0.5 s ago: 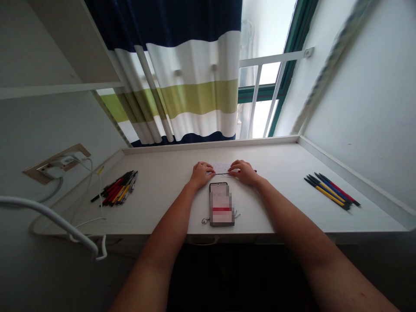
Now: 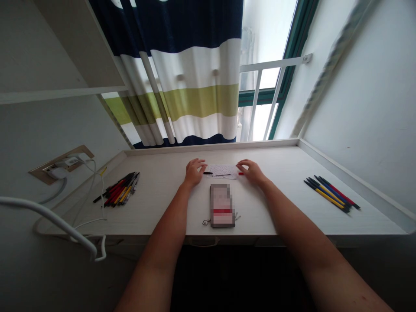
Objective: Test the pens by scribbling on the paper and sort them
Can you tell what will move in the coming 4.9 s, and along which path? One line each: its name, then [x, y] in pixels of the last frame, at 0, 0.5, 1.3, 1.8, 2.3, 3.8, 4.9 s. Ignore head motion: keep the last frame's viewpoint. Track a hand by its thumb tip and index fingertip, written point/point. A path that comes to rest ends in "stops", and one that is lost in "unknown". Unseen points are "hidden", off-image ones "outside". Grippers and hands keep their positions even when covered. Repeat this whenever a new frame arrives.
red pen (barrel with black clicker): [247, 174] [247, 174] [247, 174] [247, 174] [247, 174] [239, 172] [235, 171]
left hand: [203, 166]/[206, 166] [193, 166]/[195, 166] [208, 173]/[209, 173] [210, 175]/[210, 175] [207, 169]/[209, 166] [219, 175]/[220, 175] [207, 172]/[209, 172]
right hand: [239, 164]/[237, 166] [256, 159]/[255, 164] [230, 171]/[228, 173] [228, 172]/[227, 174] [240, 166]/[236, 165] [235, 172]/[234, 174] [233, 171]/[230, 172]

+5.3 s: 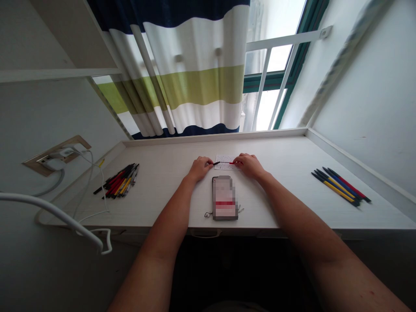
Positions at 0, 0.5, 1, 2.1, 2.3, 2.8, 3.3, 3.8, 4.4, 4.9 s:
red pen (barrel with black clicker): [238, 163] [234, 163] [235, 162] [235, 160] [234, 161] [232, 161] [231, 161] stops
black pen grip section: [214, 163] [218, 163] [220, 163] [221, 160] [221, 160] [222, 160] [223, 160] [222, 160] [222, 159] [219, 160]
left hand: [212, 165]/[214, 165] [216, 164]/[220, 163] [220, 165]/[223, 162] stops

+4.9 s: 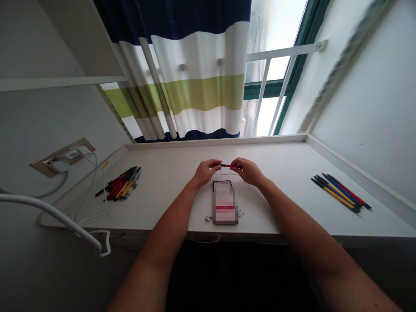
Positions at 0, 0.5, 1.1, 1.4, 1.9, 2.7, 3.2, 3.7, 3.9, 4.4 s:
red pen (barrel with black clicker): [229, 166] [233, 157] [273, 154] [268, 155] [264, 156] [251, 158] [243, 159] [244, 163] [243, 162] [248, 155]
black pen grip section: [220, 165] [221, 163] [258, 167] [256, 169] [254, 172] [238, 163] [231, 161] [233, 166] [233, 166] [246, 168]
left hand: [222, 167]/[224, 163] [224, 166]/[226, 163] [221, 166]/[219, 167] [221, 168]/[219, 169] [220, 169]/[219, 169] [216, 168]/[215, 168] [217, 170]/[218, 169] [220, 173]/[221, 172] [220, 173]/[222, 172] [217, 168]/[219, 167]
right hand: [231, 168]/[231, 168] [239, 155]/[235, 157] [286, 139]/[273, 153] [279, 141]/[268, 152] [273, 141]/[262, 152] [254, 144]/[249, 156] [231, 156]/[232, 161] [228, 162]/[232, 168] [228, 163]/[233, 168] [240, 155]/[246, 147]

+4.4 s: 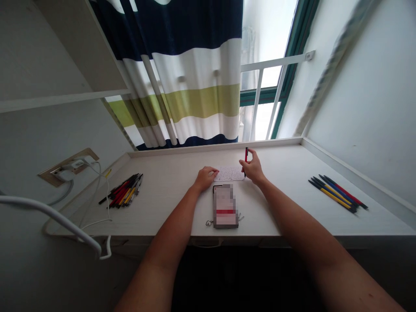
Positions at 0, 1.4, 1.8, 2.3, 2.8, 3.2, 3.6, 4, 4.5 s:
red pen (barrel with black clicker): [246, 159] [332, 201] hidden hidden hidden hidden [329, 198] stops
silver pen: hidden hidden hidden hidden [115, 192] [140, 178] [218, 164] [237, 164] [231, 163]
left hand: [216, 173]/[219, 172] [314, 190]/[315, 193] [280, 170]/[282, 175] [147, 197]/[149, 197] [144, 204]/[144, 200] [161, 184]/[163, 180] [215, 154]/[221, 154] [221, 155]/[225, 159] [220, 154]/[224, 158]
right hand: [239, 160]/[244, 152] [334, 205]/[333, 209] [300, 190]/[308, 201] [151, 197]/[150, 194] [143, 191]/[145, 188] [173, 175]/[171, 172] [228, 169]/[227, 172] [232, 162]/[230, 173] [228, 166]/[229, 170]

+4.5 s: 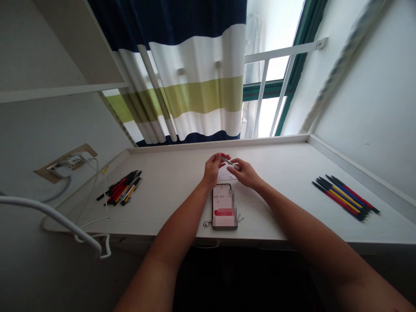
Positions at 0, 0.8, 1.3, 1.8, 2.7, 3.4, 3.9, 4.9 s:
silver pen: [229, 163] [225, 165] [233, 167] [236, 170] [248, 174] stops
pale pen grip section: [223, 159] [221, 160] [215, 159] [213, 167] [215, 170] [215, 170] [215, 170] hidden
ink refill with a spring tip: hidden hidden [225, 163] [226, 169] [230, 172] [230, 172] [230, 172] [225, 171]
left hand: [220, 152]/[224, 156] [221, 154]/[224, 158] [215, 153]/[218, 156] [218, 171]/[218, 168] [211, 164]/[212, 164] [201, 166]/[201, 162] [201, 168]/[202, 164] [217, 170]/[217, 171]
right hand: [228, 165]/[230, 169] [227, 167]/[232, 167] [231, 167]/[230, 168] [232, 170]/[230, 170] [245, 161]/[244, 162] [250, 163]/[247, 160] [249, 160]/[247, 160] [232, 172]/[231, 173]

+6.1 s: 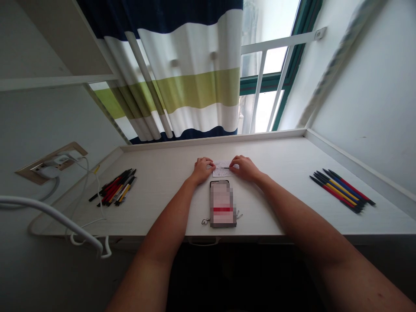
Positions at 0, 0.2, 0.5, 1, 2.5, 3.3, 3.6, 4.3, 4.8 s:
silver pen: [247, 169] [247, 169] [247, 169] [247, 169] [233, 167] [232, 166] [235, 166] [232, 165] [225, 165]
left hand: [215, 167]/[215, 168] [215, 168]/[215, 168] [215, 168]/[216, 168] [217, 169]/[217, 169] [210, 166]/[213, 160] [213, 167]/[216, 167] [210, 166]/[213, 165] [213, 167]/[217, 166] [218, 167]/[222, 165]

